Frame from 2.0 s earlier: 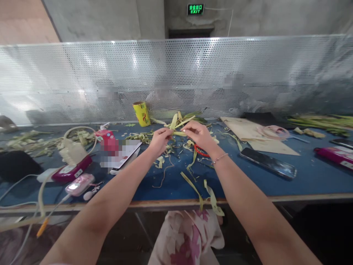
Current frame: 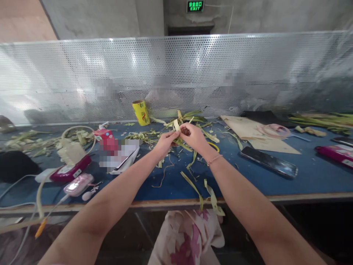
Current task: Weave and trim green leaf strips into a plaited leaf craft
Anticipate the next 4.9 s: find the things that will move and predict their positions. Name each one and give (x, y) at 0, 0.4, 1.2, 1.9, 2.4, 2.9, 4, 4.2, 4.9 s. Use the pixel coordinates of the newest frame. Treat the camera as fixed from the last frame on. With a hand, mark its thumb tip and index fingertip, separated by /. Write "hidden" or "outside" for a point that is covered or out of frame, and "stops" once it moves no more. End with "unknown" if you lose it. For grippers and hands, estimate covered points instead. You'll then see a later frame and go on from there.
left hand: (181, 131)/(181, 137) (179, 131)/(177, 136) (181, 134)/(177, 138) (180, 135)/(177, 137) (175, 138)/(174, 133) (177, 136)/(175, 132) (182, 135)/(179, 136) (181, 135)/(179, 136) (177, 130)/(172, 135)
right hand: (178, 133)/(178, 132) (175, 137)/(176, 131) (179, 127)/(176, 130) (175, 133)/(186, 138) (180, 128)/(190, 135) (181, 126)/(190, 134) stops

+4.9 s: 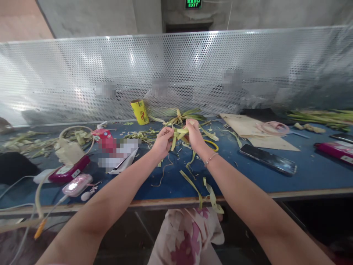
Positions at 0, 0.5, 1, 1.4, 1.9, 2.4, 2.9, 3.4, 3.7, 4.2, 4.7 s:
left hand: (176, 128)/(171, 134) (170, 129)/(169, 134) (164, 127)/(163, 132) (165, 125)/(167, 132) (172, 128)/(170, 133) (167, 129)/(164, 133) (174, 129)/(171, 130) (162, 124)/(160, 130) (172, 127)/(169, 131) (171, 129)/(169, 131) unknown

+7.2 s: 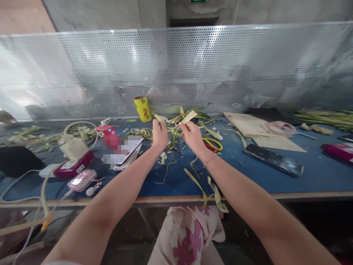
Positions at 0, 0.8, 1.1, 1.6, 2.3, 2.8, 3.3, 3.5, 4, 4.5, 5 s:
pale green woven leaf strips: (174, 129) (178, 127) (181, 127) (173, 131) (174, 130) (176, 128) (185, 129) (186, 129) (180, 129) (175, 131) (174, 130)
left hand: (164, 119)/(164, 124) (176, 125)/(174, 130) (179, 127)/(176, 131) (169, 125)/(165, 130) (170, 126)/(170, 129) (172, 123)/(169, 128) (181, 128)/(178, 135) (183, 129)/(181, 134) (178, 124)/(177, 131) (173, 121)/(171, 130) (172, 122)/(171, 130)
right hand: (180, 123)/(178, 128) (180, 124)/(182, 131) (183, 122)/(185, 129) (175, 128)/(176, 134) (178, 127)/(177, 130) (181, 123)/(181, 128) (189, 119)/(189, 125) (190, 119)/(189, 124) (183, 123)/(184, 126) (177, 132)/(179, 134) (176, 132)/(175, 136)

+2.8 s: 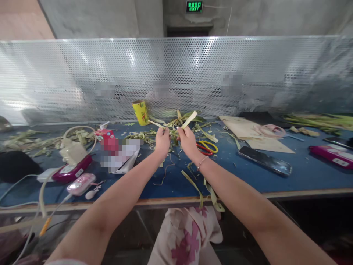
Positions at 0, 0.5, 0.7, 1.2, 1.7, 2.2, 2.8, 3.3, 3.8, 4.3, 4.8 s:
pale green woven leaf strips: (174, 132) (182, 133) (183, 133) (177, 132) (172, 134) (172, 134) (175, 132) (175, 133) (179, 134) (184, 142) (184, 143)
left hand: (169, 127)/(167, 132) (179, 132)/(176, 138) (181, 133)/(178, 138) (176, 128)/(175, 135) (170, 126)/(168, 134) (170, 126)/(168, 134) (174, 129)/(172, 135) (174, 131)/(174, 134) (173, 136)/(178, 133) (182, 138)/(181, 138) (182, 135)/(183, 141)
right hand: (178, 127)/(178, 132) (186, 123)/(186, 128) (187, 123)/(186, 127) (180, 127)/(181, 129) (174, 136)/(176, 138) (174, 136)/(173, 140) (177, 132)/(177, 138) (176, 135)/(176, 139) (182, 127)/(181, 131) (181, 128)/(181, 135) (183, 125)/(181, 135)

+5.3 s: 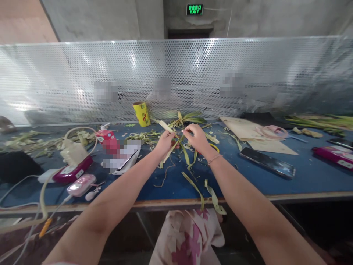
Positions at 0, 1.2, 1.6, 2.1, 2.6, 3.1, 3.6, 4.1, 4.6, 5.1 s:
left hand: (176, 132)/(175, 134) (181, 137)/(176, 139) (182, 137)/(177, 139) (176, 132)/(174, 134) (178, 134)/(177, 135) (180, 135)/(177, 138) (177, 136)/(174, 140) (183, 138)/(181, 142) (183, 136)/(180, 147) (181, 134)/(180, 140)
right hand: (183, 131)/(185, 134) (182, 134)/(178, 133) (182, 133)/(177, 132) (179, 141)/(176, 125) (178, 138)/(175, 134) (183, 130)/(183, 132) (180, 135)/(179, 133) (179, 134)/(177, 134) (183, 129)/(180, 134) (181, 128)/(180, 135)

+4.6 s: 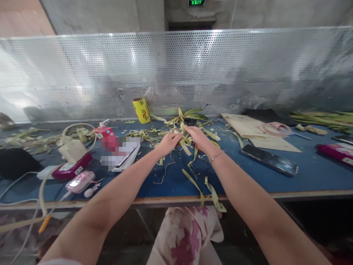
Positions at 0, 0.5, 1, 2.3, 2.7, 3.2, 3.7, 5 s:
pale green woven leaf strips: (181, 136) (179, 134) (178, 136) (180, 135) (179, 135) (180, 134) (182, 134) (175, 133)
left hand: (183, 133)/(180, 144) (181, 130)/(180, 137) (181, 131)/(178, 134) (177, 131)/(177, 134) (177, 130)/(178, 133) (180, 129)/(179, 133) (179, 130)/(177, 133) (172, 129)/(173, 133)
right hand: (183, 126)/(180, 131) (181, 125)/(180, 132) (178, 129)/(180, 135) (184, 132)/(186, 134) (181, 131)/(183, 132) (181, 130)/(176, 128) (185, 122)/(183, 130) (177, 130)/(176, 133)

